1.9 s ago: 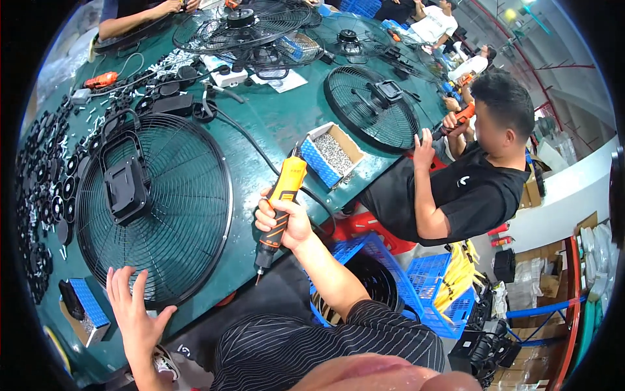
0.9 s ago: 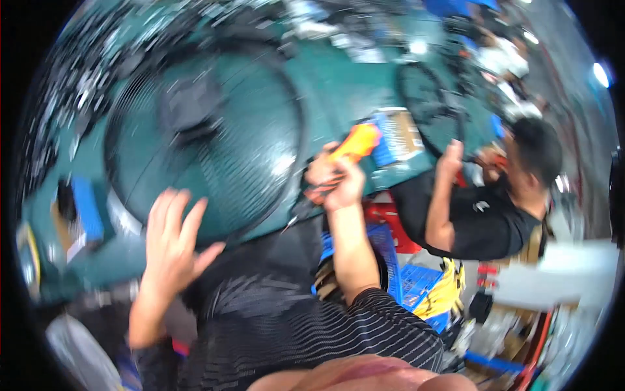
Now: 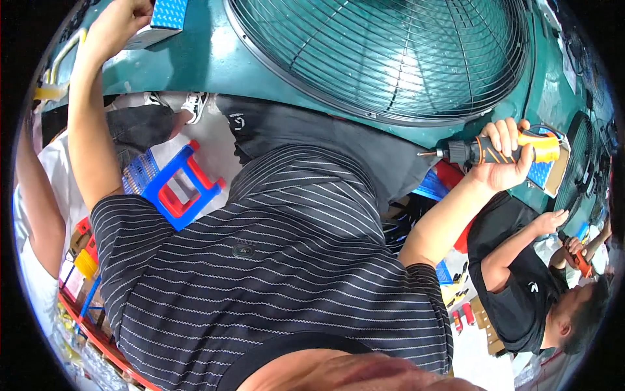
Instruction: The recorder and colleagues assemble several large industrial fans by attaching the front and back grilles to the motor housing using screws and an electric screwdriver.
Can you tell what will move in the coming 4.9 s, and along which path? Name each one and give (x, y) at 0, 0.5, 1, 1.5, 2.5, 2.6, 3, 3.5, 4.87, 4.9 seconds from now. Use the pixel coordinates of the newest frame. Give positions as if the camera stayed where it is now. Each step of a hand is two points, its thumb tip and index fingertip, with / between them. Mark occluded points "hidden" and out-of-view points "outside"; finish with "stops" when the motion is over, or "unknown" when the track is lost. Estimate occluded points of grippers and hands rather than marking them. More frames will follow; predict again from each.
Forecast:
orange and black electric screwdriver: (498, 150) (504, 159) (478, 231) (474, 220) (490, 181) (490, 174) (473, 137) (453, 115) (431, 153) (429, 153)
large black wire fan grille assembly: (395, 34) (395, 34) (395, 34) (395, 34) (396, 52) (396, 50) (420, 43) (426, 32) (431, 28) (432, 29)
small silver screw: hidden hidden (352, 156) (361, 157) (358, 124) (357, 120) (354, 103) hidden hidden hidden
left hand: (143, 16)/(142, 12) (128, 34)/(130, 16) (339, 153)/(353, 134) (348, 160)/(364, 141) (366, 126)/(352, 105) (365, 124)/(359, 95) (349, 58)/(354, 41) (354, 58)/(347, 41) (355, 76)/(354, 50) (355, 77)/(354, 50)
right hand: (533, 150)/(527, 125) (545, 171)/(545, 138) (530, 292)/(564, 242) (527, 286)/(568, 221) (528, 265)/(579, 181) (531, 257)/(579, 160) (541, 205)/(550, 70) (517, 136)/(502, 12) (439, 142)/(492, 123) (438, 148)/(491, 122)

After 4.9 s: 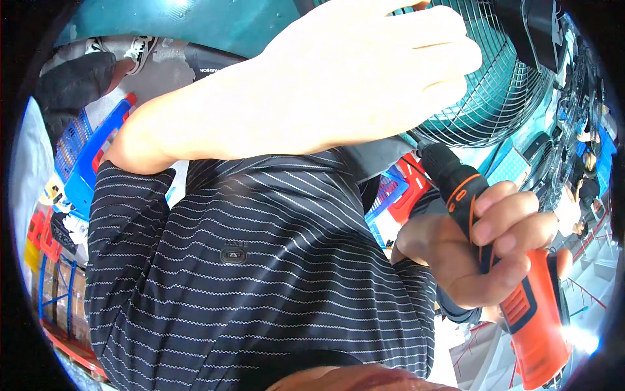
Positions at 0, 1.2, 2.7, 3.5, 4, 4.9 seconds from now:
orange and black electric screwdriver: (503, 254) (503, 166) (511, 214) (485, 283) (483, 282) (480, 280)
large black wire fan grille assembly: (488, 64) (457, 31) (471, 45) stops
small silver screw: hidden hidden hidden (376, 178) (372, 182) (372, 192)
left hand: (422, 97)/(434, 66) outside unknown
right hand: (520, 269)/(549, 259) (524, 159)/(520, 142) (518, 212)/(526, 192) (504, 335)/(541, 301) (500, 333)/(541, 292) (505, 330)/(540, 292)

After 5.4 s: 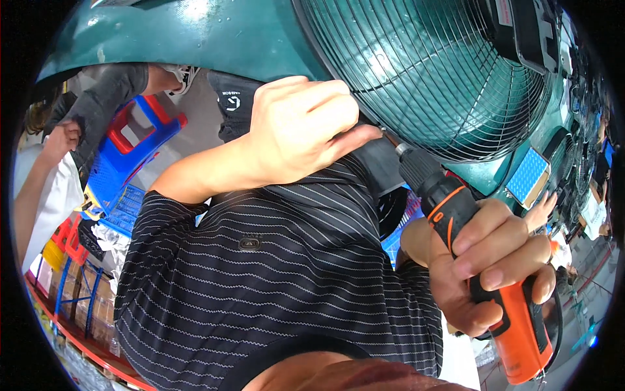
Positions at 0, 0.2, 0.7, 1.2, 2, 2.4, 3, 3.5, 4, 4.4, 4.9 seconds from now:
orange and black electric screwdriver: (480, 259) (489, 248) (495, 249) (499, 249) (494, 239) (500, 242) (480, 241) (546, 269) (535, 293) (515, 283) (527, 264)
large black wire fan grille assembly: (439, 59) (442, 59) (446, 57) (448, 56) (440, 43) (439, 46) (438, 50) (481, 70) (488, 69) (456, 60) (464, 72)
left hand: (371, 139)/(337, 129) (371, 143)/(340, 132) (375, 147)/(345, 133) (376, 146)/(347, 133) (375, 141)/(341, 129) (379, 142)/(345, 128) (377, 144)/(344, 130) (390, 139)/(359, 133) (383, 137)/(368, 129) (373, 131)/(370, 120) (382, 138)/(392, 128)
right hand: (480, 338)/(542, 291) (490, 331)/(558, 273) (492, 297)/(579, 239) (505, 282)/(589, 242) (491, 261)/(599, 198) (518, 289)/(582, 248) (481, 302)/(562, 266) (531, 340)/(594, 235) (510, 358)/(580, 229) (511, 305)/(562, 267) (541, 311)/(586, 265)

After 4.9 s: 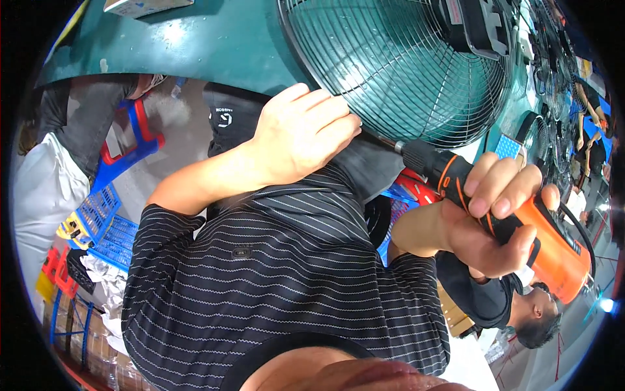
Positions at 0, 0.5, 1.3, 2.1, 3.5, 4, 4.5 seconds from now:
orange and black electric screwdriver: (503, 207) (515, 191) (501, 209) (478, 202) (492, 228) (475, 219) (466, 208)
large black wire fan grille assembly: (405, 57) (501, 94) (491, 88) (478, 76) (420, 59) (400, 69) (399, 71)
left hand: (349, 133)/(355, 119) (349, 129)/(351, 130) (318, 140)/(338, 127) (318, 136)/(320, 129) (329, 146)/(336, 135) (322, 119)/(350, 82) (315, 113)/(346, 83)
right hand: (534, 250)/(566, 187) (498, 168)/(512, 152) (513, 241)/(479, 168) (499, 224)/(454, 167) (527, 268)/(519, 190) (516, 326)/(547, 197) (513, 326)/(535, 192)

